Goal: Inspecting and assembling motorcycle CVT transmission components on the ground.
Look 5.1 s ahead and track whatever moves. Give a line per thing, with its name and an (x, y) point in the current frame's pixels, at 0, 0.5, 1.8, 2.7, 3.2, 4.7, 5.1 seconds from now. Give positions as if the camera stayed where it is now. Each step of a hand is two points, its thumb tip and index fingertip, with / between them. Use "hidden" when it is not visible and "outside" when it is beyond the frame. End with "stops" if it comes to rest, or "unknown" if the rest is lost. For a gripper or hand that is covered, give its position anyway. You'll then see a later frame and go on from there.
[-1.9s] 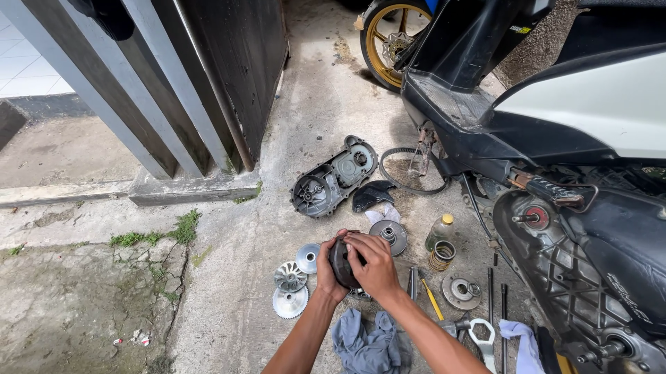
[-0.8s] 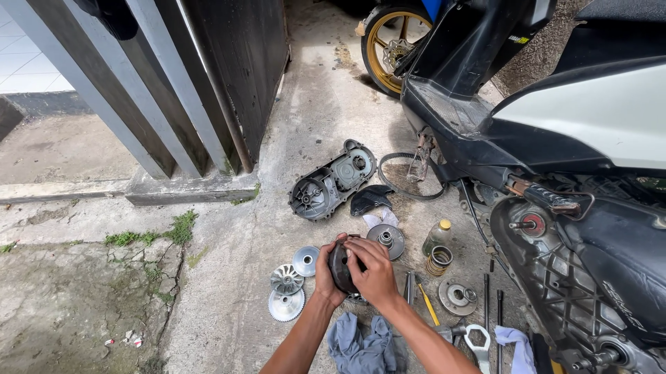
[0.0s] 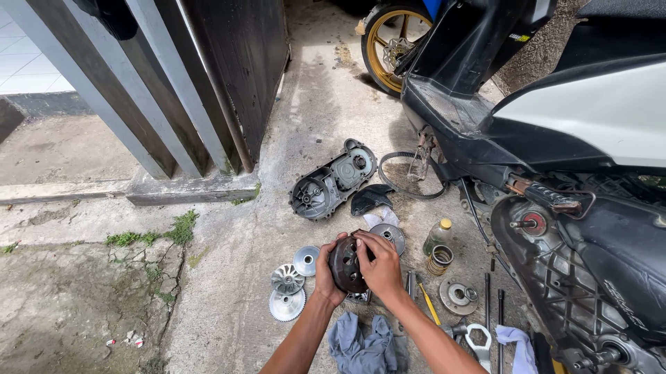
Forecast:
round metal clutch assembly: (349, 266) (344, 265) (346, 264) (352, 280) (352, 287) (364, 290) (365, 290)
left hand: (331, 241)/(342, 235) (328, 240)/(338, 233) (329, 240)/(339, 233) (351, 271)/(355, 270) (358, 289)/(349, 281) (371, 319)/(346, 272) (367, 319)/(350, 269)
right hand: (360, 241)/(354, 237) (351, 245)/(344, 241) (359, 246)/(352, 239) (374, 267)/(371, 271) (412, 287)/(409, 291) (396, 287)/(393, 285) (375, 283)/(371, 277)

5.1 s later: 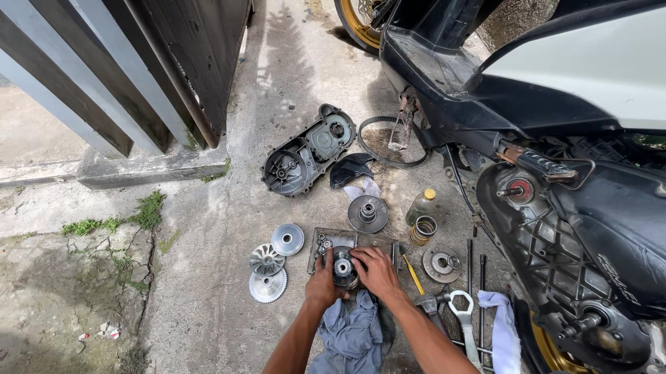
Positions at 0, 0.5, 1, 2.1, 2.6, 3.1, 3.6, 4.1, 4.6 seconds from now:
round metal clutch assembly: (343, 268) (343, 268) (343, 267) (336, 256) (334, 254) (335, 256) (334, 255) stops
left hand: (347, 297)/(327, 248) (346, 297)/(328, 249) (348, 295)/(329, 247) (338, 284)/(332, 248) (330, 278)/(331, 257) (346, 283)/(333, 255) (348, 282)/(332, 252) (345, 273)/(330, 234) (346, 271)/(329, 228)
right hand: (354, 260)/(349, 254) (354, 258)/(349, 255) (363, 262)/(358, 257) (361, 260)/(356, 258) (354, 262)/(350, 259) (367, 253)/(362, 250) (373, 254)/(368, 250) stops

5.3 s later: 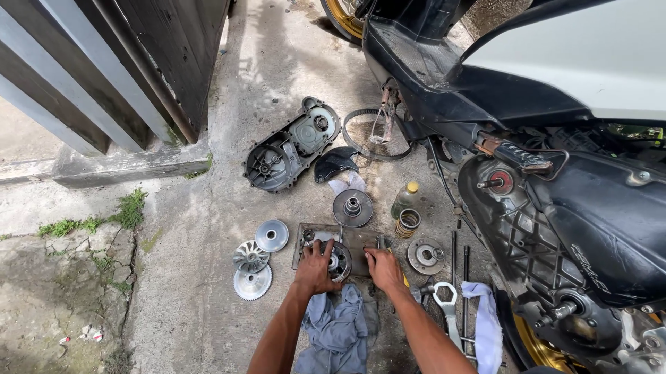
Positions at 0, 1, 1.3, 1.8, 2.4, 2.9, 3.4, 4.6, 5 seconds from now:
left hand: (340, 287)/(331, 240) (334, 278)/(324, 237) (331, 282)/(324, 237) (327, 283)/(323, 239) (337, 278)/(319, 237) (349, 283)/(318, 241) stops
right hand: (368, 253)/(364, 251) (349, 247)/(343, 245) (343, 259)/(338, 256) (342, 276)/(338, 271) (341, 274)/(336, 268) (352, 258)/(357, 249) (346, 258)/(348, 253) stops

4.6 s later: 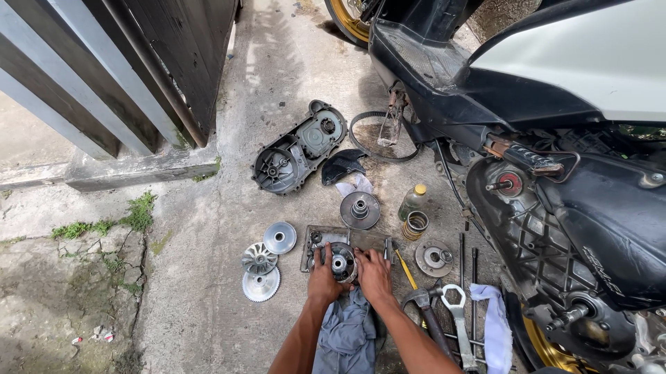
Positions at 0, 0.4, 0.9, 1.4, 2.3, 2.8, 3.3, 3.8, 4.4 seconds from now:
right hand: (358, 260)/(355, 251) (355, 260)/(351, 253) (359, 279)/(356, 264) (358, 267)/(356, 256) (357, 263)/(354, 255) (359, 277)/(355, 260) (350, 267)/(353, 256) stops

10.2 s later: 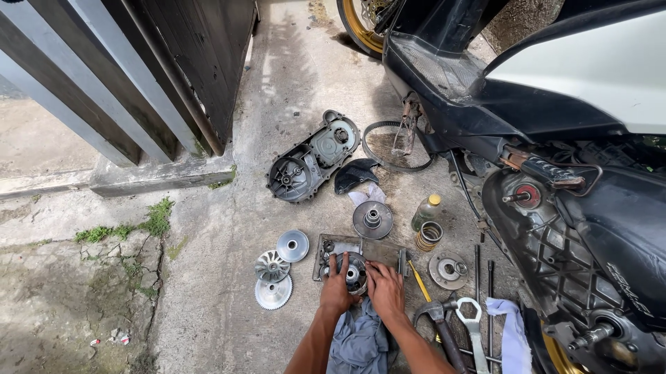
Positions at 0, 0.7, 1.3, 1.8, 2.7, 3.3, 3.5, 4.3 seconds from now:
right hand: (368, 275)/(367, 266) (369, 270)/(367, 263) (368, 279)/(368, 269) (368, 268)/(366, 262) (401, 282)/(399, 283) (367, 276)/(366, 267) (369, 278)/(368, 270) (384, 258)/(384, 257)

